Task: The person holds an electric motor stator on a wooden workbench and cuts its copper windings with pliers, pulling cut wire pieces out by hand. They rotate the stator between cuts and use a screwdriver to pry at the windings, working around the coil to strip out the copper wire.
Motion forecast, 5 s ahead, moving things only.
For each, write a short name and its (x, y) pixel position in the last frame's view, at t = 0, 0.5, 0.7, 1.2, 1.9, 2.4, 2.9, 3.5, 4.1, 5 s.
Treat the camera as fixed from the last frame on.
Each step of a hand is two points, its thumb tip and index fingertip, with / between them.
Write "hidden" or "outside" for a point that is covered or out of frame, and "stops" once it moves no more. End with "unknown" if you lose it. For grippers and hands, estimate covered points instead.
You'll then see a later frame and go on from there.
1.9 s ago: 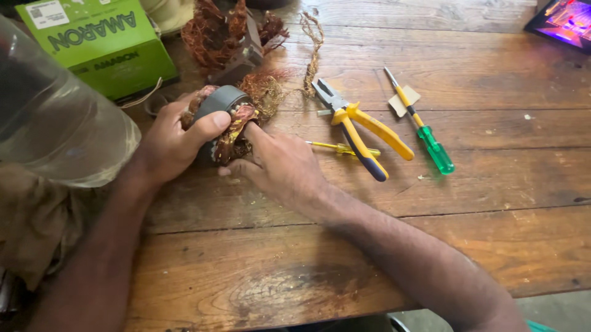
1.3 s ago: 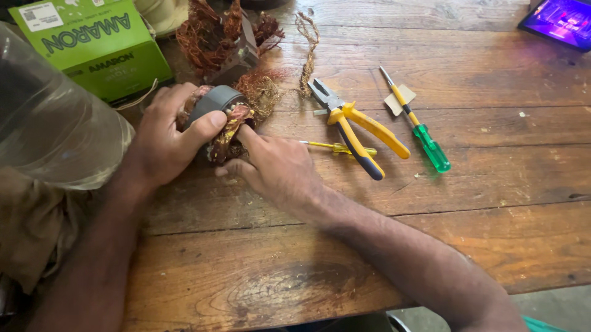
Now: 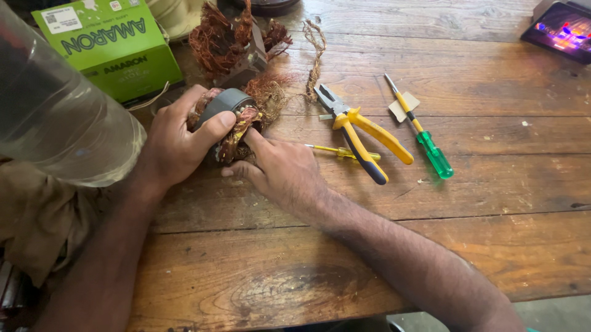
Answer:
grey motor stator with copper windings: (226, 123) (227, 121) (226, 122) (228, 122) (229, 118) (230, 118) (236, 119) (239, 122) (241, 125) (252, 119)
green-handled screwdriver with yellow shaft: (420, 132) (420, 132) (420, 132) (420, 132) (420, 132) (420, 132) (420, 132) (420, 132) (420, 132) (418, 107)
left hand: (228, 116)/(224, 107) (230, 117)/(234, 100) (228, 118)/(235, 107) (232, 120)/(239, 110) (236, 111)/(245, 106) (242, 109)/(210, 94) (235, 109)/(237, 90) (240, 111)/(245, 91) (248, 114)/(258, 104) (255, 107)/(261, 95)
right hand: (224, 172)/(244, 135) (228, 169)/(245, 140) (226, 171)/(246, 138) (236, 165)/(243, 140) (241, 165)/(250, 130) (297, 99)/(306, 86) (282, 108)/(293, 90) (279, 108)/(289, 92) (283, 109)/(292, 93) (400, 96)/(409, 84)

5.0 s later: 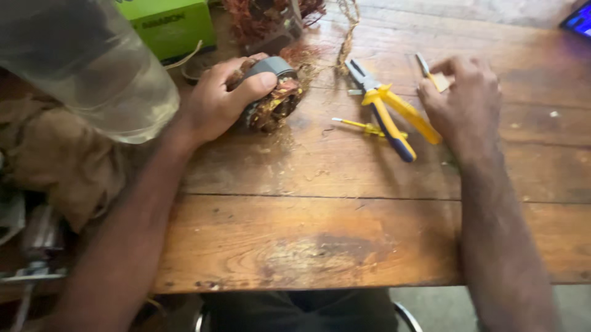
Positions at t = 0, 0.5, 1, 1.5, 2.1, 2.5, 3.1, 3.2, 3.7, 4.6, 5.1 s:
grey motor stator with copper windings: (269, 89) (259, 92) (270, 100) (271, 100) (272, 102) (279, 104) (280, 105) (278, 104) (275, 104) (276, 104) (288, 116)
green-handled screwdriver with yellow shaft: (441, 90) (447, 102) (444, 77) (361, 127) (380, 146) (369, 161) (376, 158) (375, 154) (367, 148) (371, 161) (376, 171)
left hand: (273, 76)/(278, 66) (259, 81)/(268, 68) (267, 91)/(272, 75) (272, 93)/(274, 82) (275, 96)/(279, 82) (287, 110)/(278, 90) (291, 112)/(275, 99) (290, 110)/(273, 98) (283, 106)/(266, 97) (282, 105)/(278, 97) (303, 132)/(283, 107)
right hand: (422, 79)/(432, 67) (446, 70)/(441, 64) (449, 71)/(455, 19) (367, 114)/(353, 78) (339, 143)/(344, 135) (325, 146)/(330, 138) (330, 143)/(326, 130) (327, 142)/(326, 131) (322, 139)/(326, 131) (326, 151)/(326, 136) (329, 159)/(328, 147)

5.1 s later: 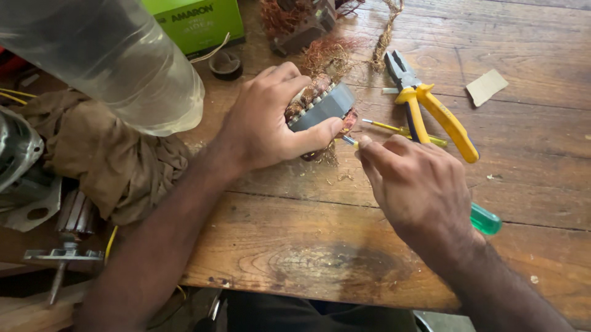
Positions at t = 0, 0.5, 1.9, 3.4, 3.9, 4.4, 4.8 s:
grey motor stator with copper windings: (320, 113) (303, 101) (316, 111) stops
green-handled screwdriver with yellow shaft: (414, 180) (397, 163) (386, 183) (484, 117) stops
left hand: (335, 132)/(316, 102) (314, 99)/(305, 81) (317, 114)/(322, 95) (314, 114)/(326, 118) (318, 112)/(331, 118) (315, 112)/(323, 124) (320, 111)/(331, 111)
right hand: (361, 162)/(361, 148) (357, 146)/(359, 144) (355, 162)/(346, 143) (370, 132)/(374, 126) (334, 161)/(332, 127) (351, 151)/(334, 133) (355, 151)/(333, 132)

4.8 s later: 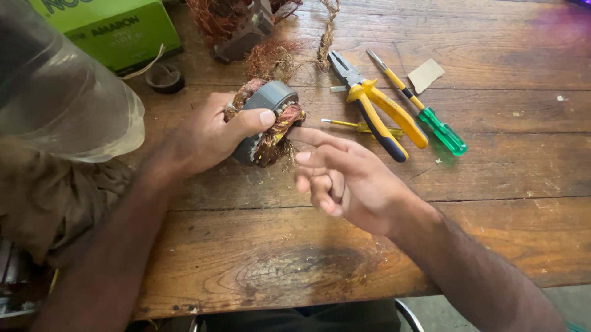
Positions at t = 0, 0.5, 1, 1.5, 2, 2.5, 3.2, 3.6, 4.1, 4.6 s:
right hand: (308, 153)/(287, 136) (306, 157)/(286, 134) (306, 151)/(282, 131) (309, 153)/(285, 134) (308, 151)/(286, 137) (305, 152)/(282, 134) (309, 149)/(290, 135) (318, 131)/(306, 124) (295, 162)/(291, 131) (294, 155)/(288, 139)

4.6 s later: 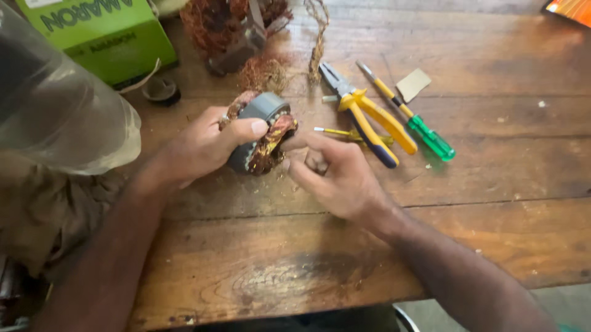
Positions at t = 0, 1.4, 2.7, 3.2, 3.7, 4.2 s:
grey motor stator with copper windings: (260, 131) (260, 132) (259, 132) (264, 131) (264, 125) (268, 122)
left hand: (260, 126)/(278, 127) (261, 126)/(279, 124) (258, 135)/(272, 129) (262, 120)/(241, 104) (258, 109)/(248, 88) (273, 113)/(261, 103)
right hand: (287, 165)/(281, 149) (287, 177)/(283, 146) (321, 135)/(311, 130) (293, 164)/(301, 128) (296, 163)/(300, 107) (289, 160)/(312, 100)

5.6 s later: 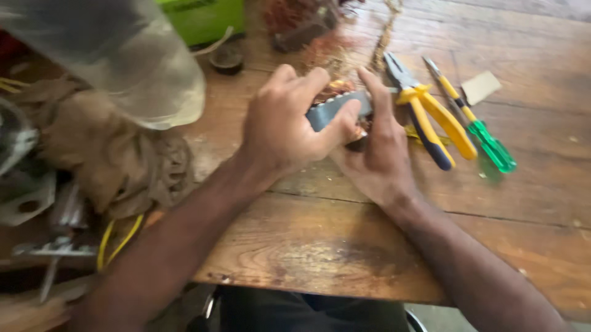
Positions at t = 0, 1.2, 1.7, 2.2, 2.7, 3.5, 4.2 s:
grey motor stator with copper windings: (338, 110) (347, 126) (332, 122) (316, 110) (318, 112) (329, 116) (330, 123)
green-handled screwdriver with yellow shaft: (472, 119) (472, 119) (472, 119) (468, 120) (509, 114) (425, 197) (425, 190)
left hand: (353, 109)/(325, 99) (362, 131)/(330, 115) (338, 125)/(315, 109) (310, 96)/(314, 80) (311, 100)/(314, 83) (332, 117)/(327, 93) (323, 122)/(322, 97)
right hand: (329, 137)/(365, 68) (341, 135)/(376, 79) (355, 153)/(363, 87) (455, 109)/(463, 87) (473, 118)/(466, 105) (378, 190)/(370, 166) (403, 188)/(371, 158)

